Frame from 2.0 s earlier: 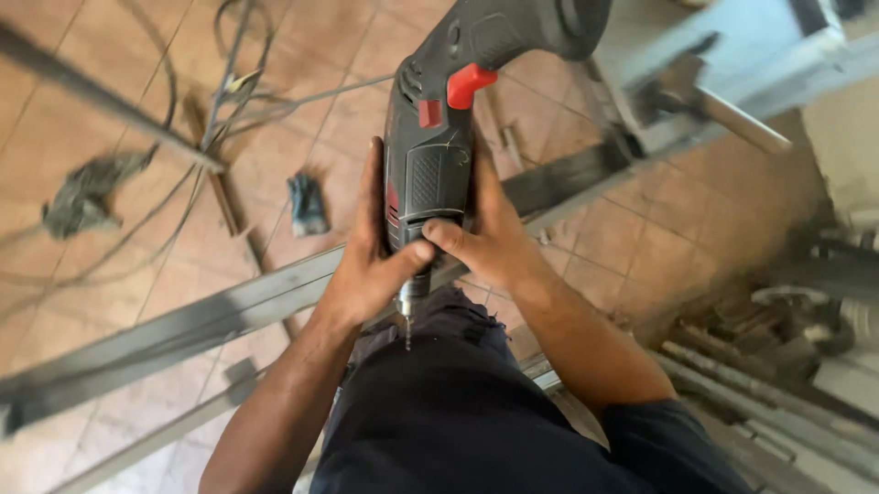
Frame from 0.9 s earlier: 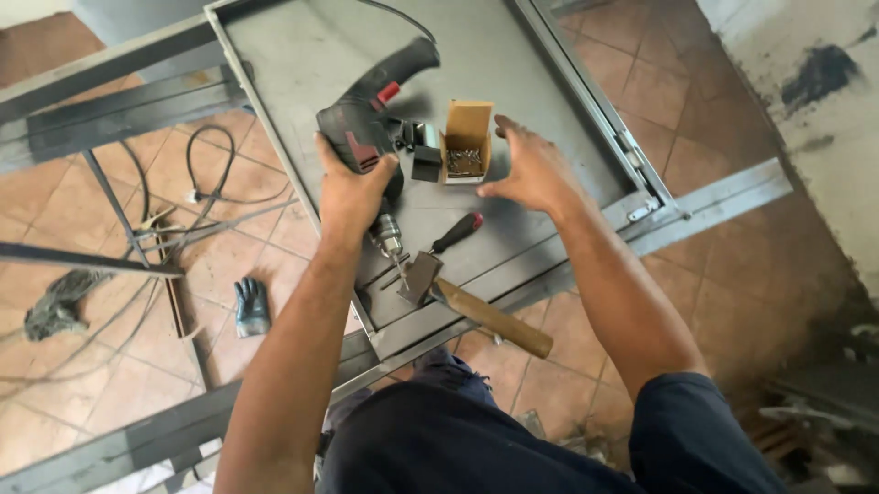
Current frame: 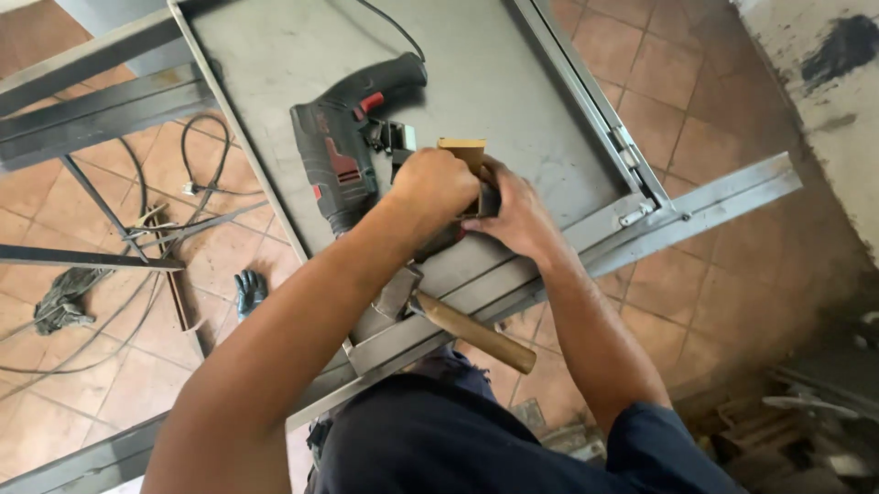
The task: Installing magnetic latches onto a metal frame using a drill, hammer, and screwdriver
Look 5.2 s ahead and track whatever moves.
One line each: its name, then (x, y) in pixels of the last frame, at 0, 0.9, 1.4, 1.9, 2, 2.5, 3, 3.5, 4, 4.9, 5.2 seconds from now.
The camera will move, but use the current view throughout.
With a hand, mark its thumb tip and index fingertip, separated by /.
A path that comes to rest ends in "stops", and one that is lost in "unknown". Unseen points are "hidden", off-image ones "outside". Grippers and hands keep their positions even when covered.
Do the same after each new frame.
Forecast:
small cardboard box of screws: (470, 172) (472, 163) (454, 168) (448, 156) (453, 164) (450, 179) stops
screwdriver with black and red handle: (434, 247) (434, 247) (434, 247) (434, 247) (434, 247) (426, 249) (510, 224) (268, 382) outside outside outside
white magnetic latch: (404, 137) (404, 137) (404, 137) (404, 137) (404, 137) (404, 137) (397, 142) (200, 370) outside outside outside
small metal screw: hidden hidden hidden hidden hidden hidden hidden (150, 485) outside outside outside
left hand: (468, 190)/(462, 198) (469, 180)/(465, 192) (442, 179)/(444, 188) (458, 176)/(450, 190) (452, 178)/(446, 192) (437, 175)/(442, 185) (399, 181)/(400, 166) (146, 492)/(144, 477) outside outside outside
right hand: (453, 225)/(481, 158) (460, 229)/(485, 151) (481, 222)/(495, 197) (451, 222)/(464, 150) (453, 216)/(466, 158) (445, 257)/(440, 235) (517, 240)/(512, 211) (239, 426)/(230, 418) outside outside outside

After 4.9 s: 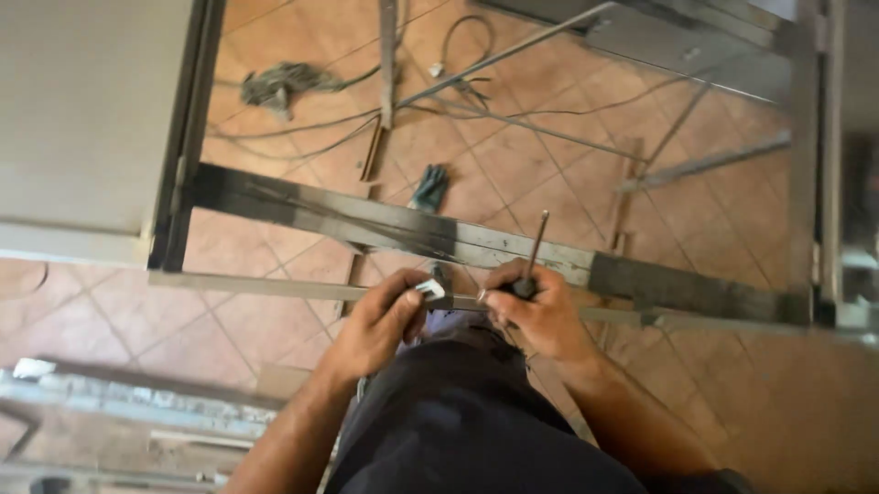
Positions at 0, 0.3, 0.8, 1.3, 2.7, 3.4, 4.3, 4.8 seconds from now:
screwdriver with black and red handle: (527, 277) (496, 326) (457, 371) (433, 445) (471, 356) (465, 383) (481, 370) (478, 368)
white magnetic latch: (430, 290) (418, 347) (384, 374) (389, 417) (364, 348) (361, 344) (369, 357) (371, 362)
small metal screw: (481, 295) (444, 340) (399, 388) hidden hidden (366, 353) (380, 360) (383, 363)
left hand: (416, 288)/(436, 280) (419, 361)/(429, 331) (378, 395)/(388, 371) (379, 417)/(391, 430) (353, 367)/(379, 343) (346, 359)/(374, 342) (364, 377)/(374, 354) (374, 380)/(383, 355)
right hand: (482, 294)/(483, 279) (442, 341)/(447, 326) (394, 394)/(406, 367) (376, 444)/(380, 418) (473, 374)/(460, 333) (479, 399)/(473, 388) (477, 400)/(493, 362) (469, 391)/(479, 356)

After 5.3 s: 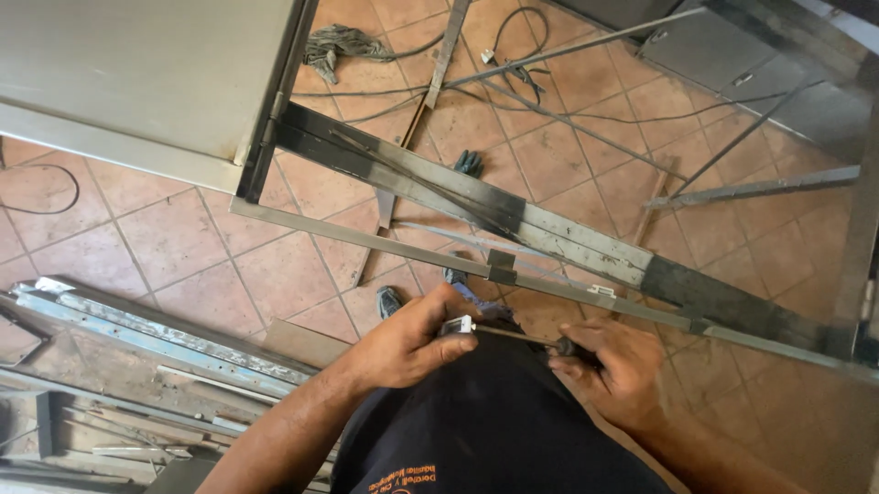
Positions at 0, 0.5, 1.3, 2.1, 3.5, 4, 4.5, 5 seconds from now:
screwdriver with black and red handle: (558, 346) (557, 345) (560, 353) (552, 373) (624, 204) (607, 209) (611, 231) (599, 232)
white magnetic latch: (459, 325) (461, 327) (467, 331) (473, 349) (569, 271) (563, 278) stops
small metal screw: (475, 327) (477, 327) (480, 334) (486, 351) hidden hidden hidden hidden
left hand: (466, 340)/(471, 316) (476, 345)/(473, 322) (479, 347)/(478, 325) (484, 366)/(486, 338) (574, 271)/(568, 270) (561, 272)/(559, 274) (555, 276)/(560, 277) (553, 280)/(560, 284)
right hand: (552, 364)/(557, 338) (556, 361)/(554, 336) (552, 377)/(566, 337) (562, 366)/(552, 384) (630, 218)/(620, 207) (618, 222)/(609, 212) (627, 238)/(605, 226) (609, 235)/(599, 217)

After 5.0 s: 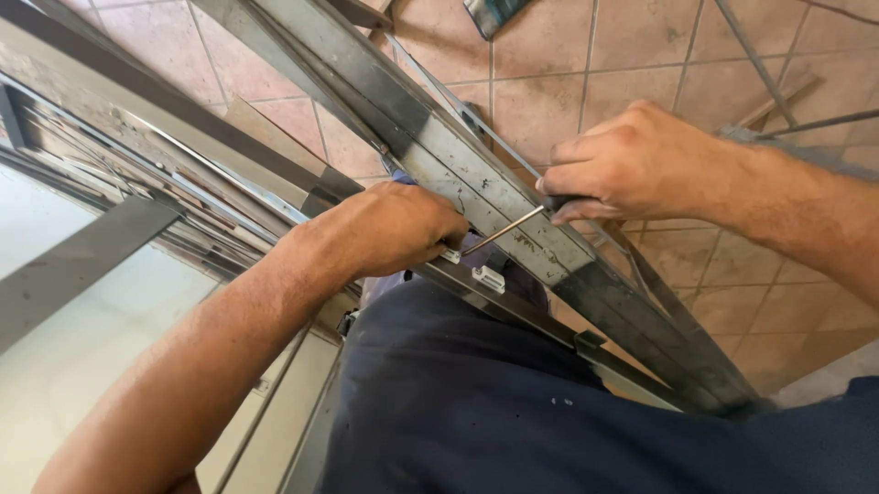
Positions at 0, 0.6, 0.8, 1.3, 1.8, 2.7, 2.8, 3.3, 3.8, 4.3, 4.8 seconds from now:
screwdriver with black and red handle: (543, 207) (520, 196) (515, 193) (517, 198) (512, 193) (530, 192) (531, 201) (527, 197) (531, 195) (520, 193) (533, 203)
left hand: (439, 247)/(450, 254) (441, 285)/(443, 249) (452, 256)/(446, 246) (477, 267)/(446, 234) (481, 272)/(452, 238) (475, 264)/(452, 239) (475, 262)/(451, 241) (472, 255)/(450, 238) (464, 264)/(444, 253) stops
right hand: (552, 219)/(556, 185) (534, 174)/(524, 177) (527, 201)/(520, 179) (533, 197)/(528, 182) (512, 210)/(533, 176) (539, 215)/(565, 191) (534, 212)/(554, 186) (532, 214)/(543, 179) (542, 204)/(542, 177) (522, 203)/(538, 172) (539, 216)/(553, 181)

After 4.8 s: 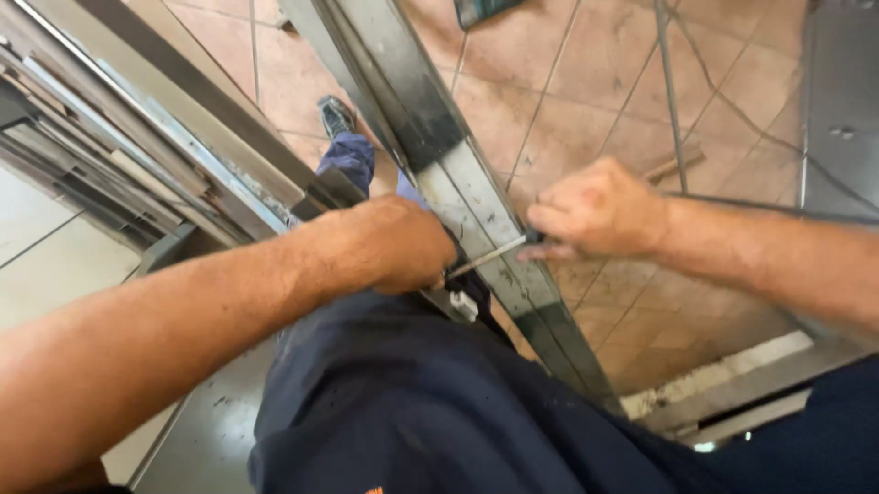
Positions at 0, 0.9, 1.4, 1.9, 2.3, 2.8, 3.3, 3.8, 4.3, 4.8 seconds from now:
left hand: (445, 283)/(425, 266) (444, 288)/(422, 271) (447, 263)/(434, 253) (444, 277)/(424, 268) (447, 281)/(429, 270) (439, 282)/(417, 272) (444, 282)/(419, 261) stops
right hand: (529, 253)/(549, 223) (506, 249)/(537, 219) (494, 253)/(544, 230) (531, 249)/(548, 218) (528, 253)/(556, 234) (544, 248)/(549, 224) (527, 244)/(555, 227) (543, 248)/(542, 225) (532, 257)/(559, 236) (543, 251)/(542, 234)

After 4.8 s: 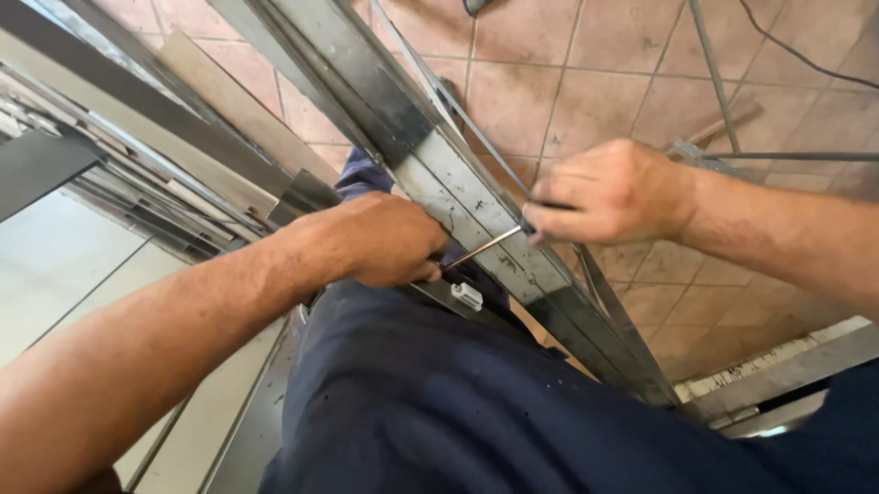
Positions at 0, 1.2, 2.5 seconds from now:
right hand: (533, 235)/(532, 217) (528, 237)/(532, 205) (524, 239)/(552, 216)

